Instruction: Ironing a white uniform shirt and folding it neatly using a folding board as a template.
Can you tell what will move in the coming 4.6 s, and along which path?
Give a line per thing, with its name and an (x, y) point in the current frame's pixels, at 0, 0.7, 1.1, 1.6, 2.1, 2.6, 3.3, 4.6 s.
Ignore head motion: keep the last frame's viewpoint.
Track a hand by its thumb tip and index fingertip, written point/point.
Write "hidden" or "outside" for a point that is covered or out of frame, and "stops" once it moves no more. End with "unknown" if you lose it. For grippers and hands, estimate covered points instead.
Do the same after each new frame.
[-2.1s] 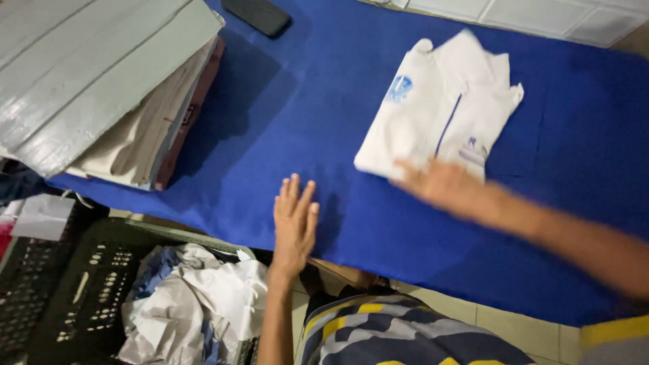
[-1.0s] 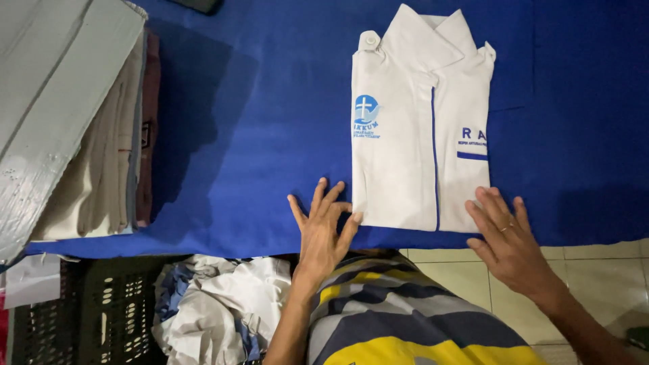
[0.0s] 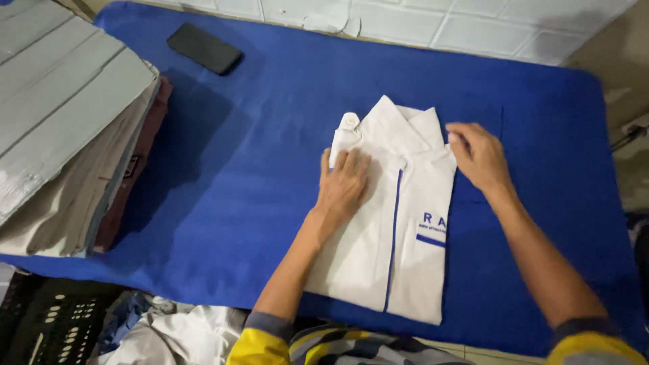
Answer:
white uniform shirt with blue trim: (385, 213) (398, 202) (395, 211) (391, 215) (393, 215) (392, 213) (399, 213) (396, 205)
left hand: (367, 180)/(369, 158) (405, 124)/(391, 118) (379, 131)/(379, 128) (356, 131)/(358, 122) (382, 146)/(377, 133) (368, 126)/(375, 126) (368, 115)/(375, 115) (388, 168)/(404, 156)
right hand: (449, 136)/(445, 127) (455, 116)/(460, 122) (475, 127)/(469, 128) (461, 134)/(461, 128) (430, 159)/(446, 134) (437, 130)/(439, 122) (359, 171)/(366, 170) (455, 143)/(445, 126)

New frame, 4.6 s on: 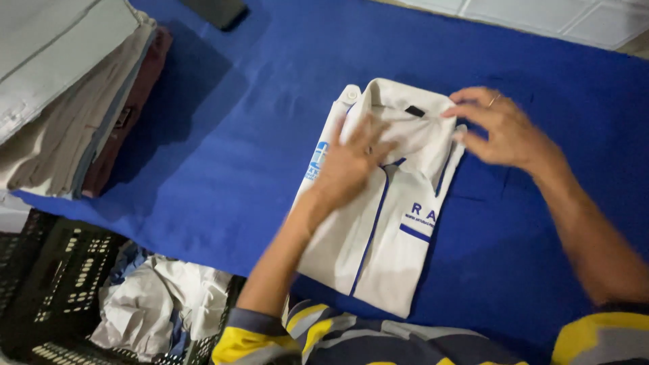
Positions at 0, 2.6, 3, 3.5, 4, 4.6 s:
black steam iron: hidden (583, 235) (385, 169) (359, 178) (317, 213) (296, 279)
left hand: (375, 156)/(394, 145) (281, 224)/(285, 202) (284, 260)/(281, 257) (271, 264)/(269, 268) (251, 270)/(244, 271) (211, 221)/(210, 207)
right hand: (457, 137)/(447, 116) (574, 193)/(583, 208) (362, 145)/(390, 136) (347, 157)/(371, 155) (293, 198)/(326, 194) (275, 267)/(312, 255)

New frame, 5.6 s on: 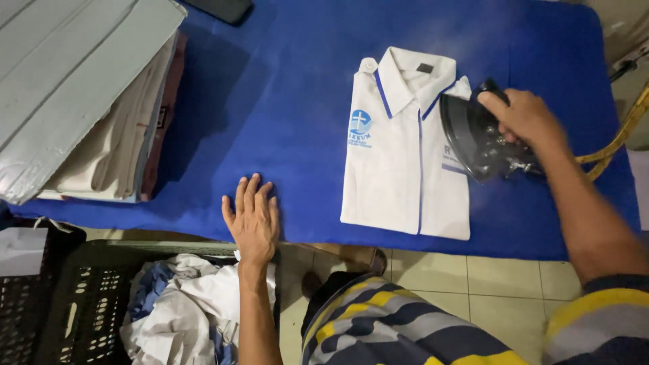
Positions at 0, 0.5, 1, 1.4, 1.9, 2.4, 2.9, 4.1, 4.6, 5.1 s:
black steam iron: (482, 134) (493, 128) (480, 141) (473, 158) (475, 139) (482, 199) (585, 219) hidden hidden hidden
gray folding board: (69, 73) (69, 73) (69, 73) (69, 73) (69, 73) (69, 73) (69, 73) (69, 73) (58, 84) (236, 90)
left hand: (271, 198)/(270, 184) (272, 200)/(271, 185) (274, 200)/(271, 186) (275, 200)/(271, 188) (274, 201)/(270, 188) (273, 200)/(269, 188) (261, 199)/(247, 180) (136, 121)/(116, 121) (110, 107)/(132, 118) (299, 131)/(311, 121)
right hand: (484, 96)/(501, 120) (491, 89)/(512, 110) (477, 107)/(492, 121) (474, 133)/(484, 137) (469, 110)/(484, 120) (481, 190)/(488, 178) (589, 200)/(600, 193) unknown

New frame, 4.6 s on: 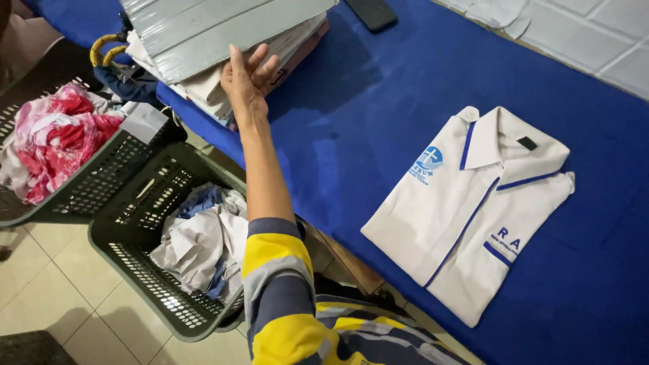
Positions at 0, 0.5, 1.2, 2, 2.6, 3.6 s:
white uniform shirt with blue trim: (472, 210) (472, 210) (472, 210) (471, 210) (448, 228) (387, 247)
gray folding board: (218, 22) (333, 83) (347, 120) stops
left hand: (234, 50)/(245, 65) (357, 137)/(373, 135) (373, 222)/(364, 217) (368, 257)/(364, 234) (393, 257)/(390, 242) (329, 288)/(324, 263)

